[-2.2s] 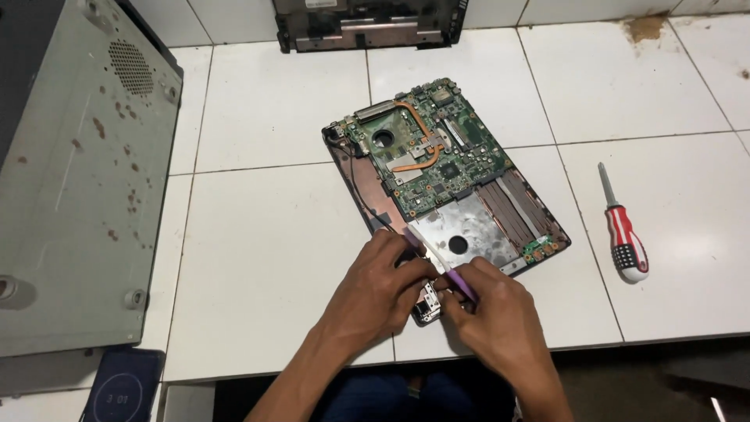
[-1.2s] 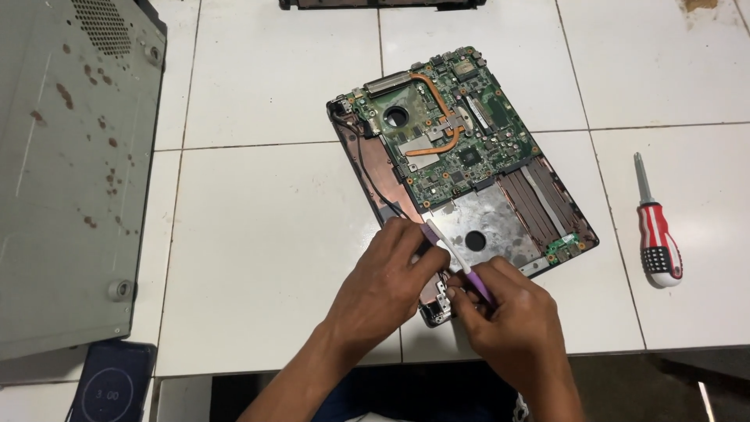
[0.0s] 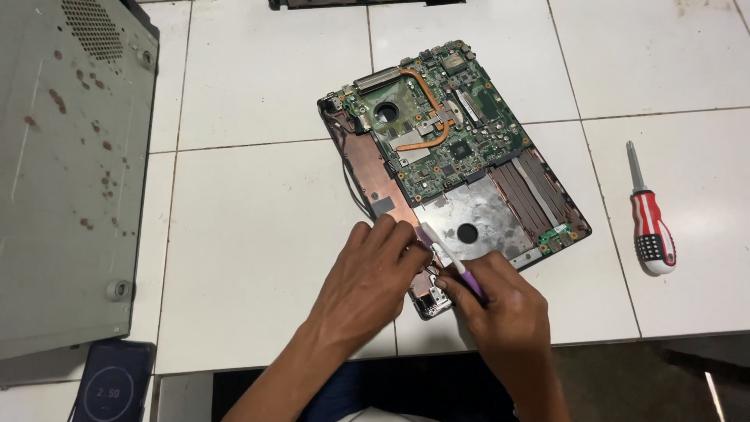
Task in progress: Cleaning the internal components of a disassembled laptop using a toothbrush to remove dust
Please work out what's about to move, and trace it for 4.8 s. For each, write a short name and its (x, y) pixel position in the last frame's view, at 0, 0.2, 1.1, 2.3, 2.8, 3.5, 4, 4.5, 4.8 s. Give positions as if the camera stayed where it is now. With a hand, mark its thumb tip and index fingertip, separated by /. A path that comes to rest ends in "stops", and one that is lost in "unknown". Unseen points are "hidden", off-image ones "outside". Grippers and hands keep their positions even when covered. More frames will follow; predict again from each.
purple and white toothbrush: (455, 263) (449, 261) (442, 275) (457, 273) (451, 294) (458, 277) (467, 273) (474, 273) (497, 259)
thin black and white cable: (371, 218) (370, 221) (369, 213) (370, 194) (382, 191) (373, 186) (357, 190) (363, 194) (366, 209)
left hand: (394, 260)/(416, 259) (405, 266)/(415, 263) (427, 287)/(419, 275) (430, 273)/(429, 272) (437, 267)/(441, 269) (416, 260)/(400, 263) (427, 257)/(440, 258) (400, 257)/(431, 263) (405, 247)/(430, 248)
right hand: (445, 282)/(452, 277) (447, 281)/(450, 270) (466, 295)/(454, 288) (453, 288)/(464, 289) (468, 301)/(455, 284) (466, 287)/(464, 281) (472, 289)/(473, 276) (480, 287)/(480, 274) (476, 289)/(502, 259)

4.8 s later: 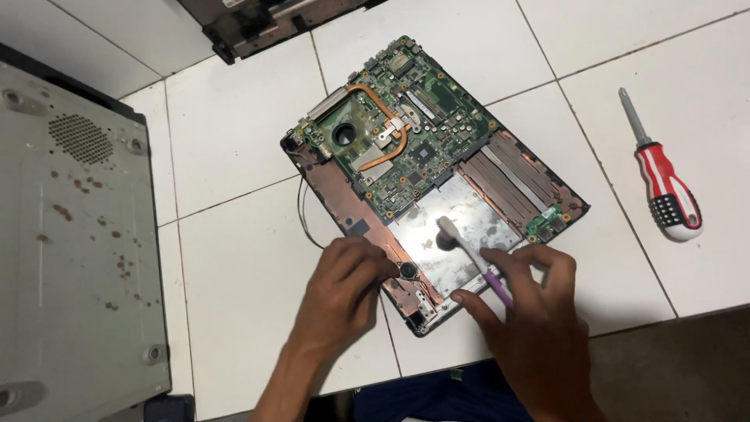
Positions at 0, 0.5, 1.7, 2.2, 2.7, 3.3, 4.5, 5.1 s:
purple and white toothbrush: (478, 261) (476, 211) (479, 309) (482, 301) (487, 307) (502, 322) (483, 319) (503, 280)
opened laptop with exposed motherboard: (431, 184) (353, 233) (347, 258) stops
thin black and white cable: (321, 246) (328, 339) (329, 377) (345, 368) (354, 370) (360, 378) (328, 387) (335, 374)
left hand: (370, 273)/(392, 270) (414, 337)/(427, 338) (417, 323)/(421, 325) (424, 309)/(425, 300) (433, 318)/(438, 299) (433, 321)/(442, 292) (424, 327)/(433, 318) (429, 331)/(432, 323)
right hand: (460, 298)/(483, 261) (465, 267)/(479, 240) (469, 322)/(466, 315) (468, 307)/(467, 303) (478, 311)/(474, 307) (488, 325)/(486, 320) (452, 328)/(455, 323) (471, 323)/(465, 322)

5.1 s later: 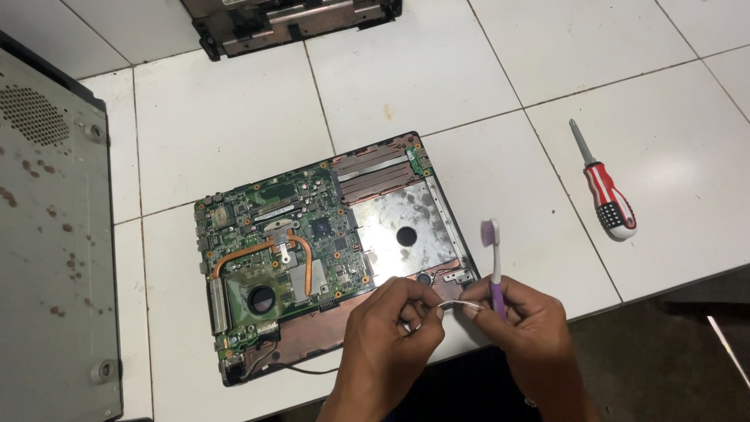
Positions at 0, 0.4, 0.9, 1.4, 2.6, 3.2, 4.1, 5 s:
purple and white toothbrush: (496, 268) (502, 266) (508, 260) (469, 276) (477, 300) (489, 291) (485, 278) (471, 261)
thin black and white cable: (337, 368) (344, 354) (347, 358) (351, 358) (363, 344) (363, 342) (374, 334) (342, 347)
left hand: (432, 318)/(436, 309) (443, 315)/(447, 310) (429, 299)/(426, 298) (428, 308)/(427, 303) (440, 290)/(442, 301) (446, 285)/(444, 289) (446, 282)/(455, 291) (430, 259)/(424, 264)
right hand: (468, 309)/(461, 310) (464, 304)/(460, 305) (471, 297)/(467, 301) (459, 295)/(467, 291) (500, 308)/(474, 282) (495, 299)/(485, 289) (470, 299)/(482, 287) (461, 289)/(464, 279)

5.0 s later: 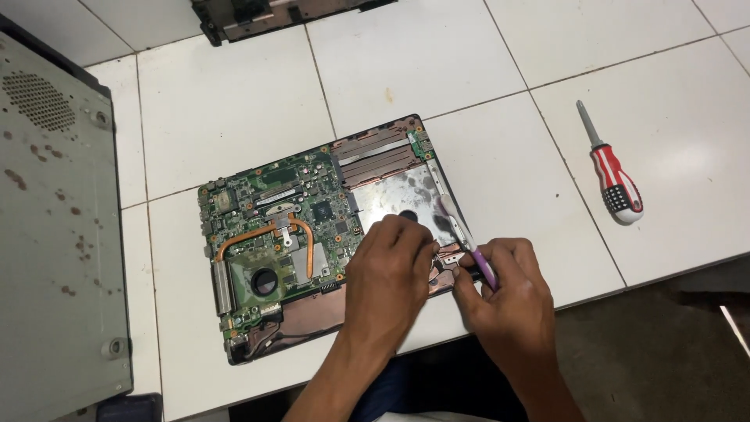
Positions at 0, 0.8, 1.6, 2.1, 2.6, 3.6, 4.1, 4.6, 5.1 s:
left hand: (429, 241)/(424, 246) (432, 263)/(445, 253) (449, 263)/(445, 257) (438, 265)/(430, 264) (456, 254)/(451, 246) (451, 259)/(463, 243) (441, 259)/(439, 264) (409, 278)/(440, 261) (436, 268)/(443, 269)

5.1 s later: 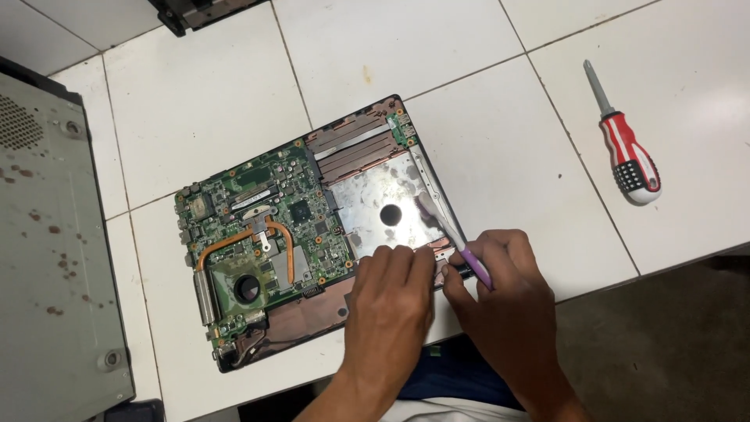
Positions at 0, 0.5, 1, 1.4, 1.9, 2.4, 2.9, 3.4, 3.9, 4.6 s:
left hand: (419, 270)/(426, 272) (422, 253)/(420, 270) (424, 254)/(419, 266) (430, 277)/(429, 270) (415, 254)/(413, 266) (410, 278)/(419, 271) (421, 258)/(420, 266) (421, 258)/(416, 249) (436, 273)/(441, 249) (421, 280)/(442, 244)

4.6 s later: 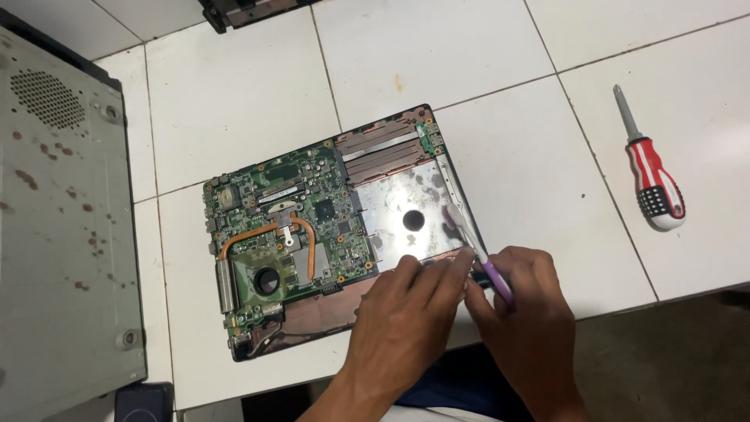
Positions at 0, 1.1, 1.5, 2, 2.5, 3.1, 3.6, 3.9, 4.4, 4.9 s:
purple and white toothbrush: (483, 258) (509, 262) (511, 260) (505, 270) (504, 284) (481, 283) (521, 297) (432, 294) (423, 302) (429, 318)
thin black and white cable: hidden (364, 326) (362, 328) (429, 307) (410, 311) (364, 326) stops
left hand: (443, 285)/(467, 250) (461, 289)/(457, 274) (462, 295)/(462, 287) (431, 312)/(411, 292) (403, 298)/(402, 306) (296, 356)/(305, 339) (300, 364)/(314, 341) (316, 351)/(319, 339) (303, 356)/(315, 337) (318, 343)/(318, 335)
right hand: (472, 285)/(486, 269) (507, 293)/(501, 271) (508, 293)/(501, 270) (511, 298)/(505, 252) (516, 312)/(510, 280) (499, 313)/(493, 283) (496, 308)/(503, 298) (436, 302)/(445, 297) (452, 301)/(448, 290) (458, 308)/(451, 294)

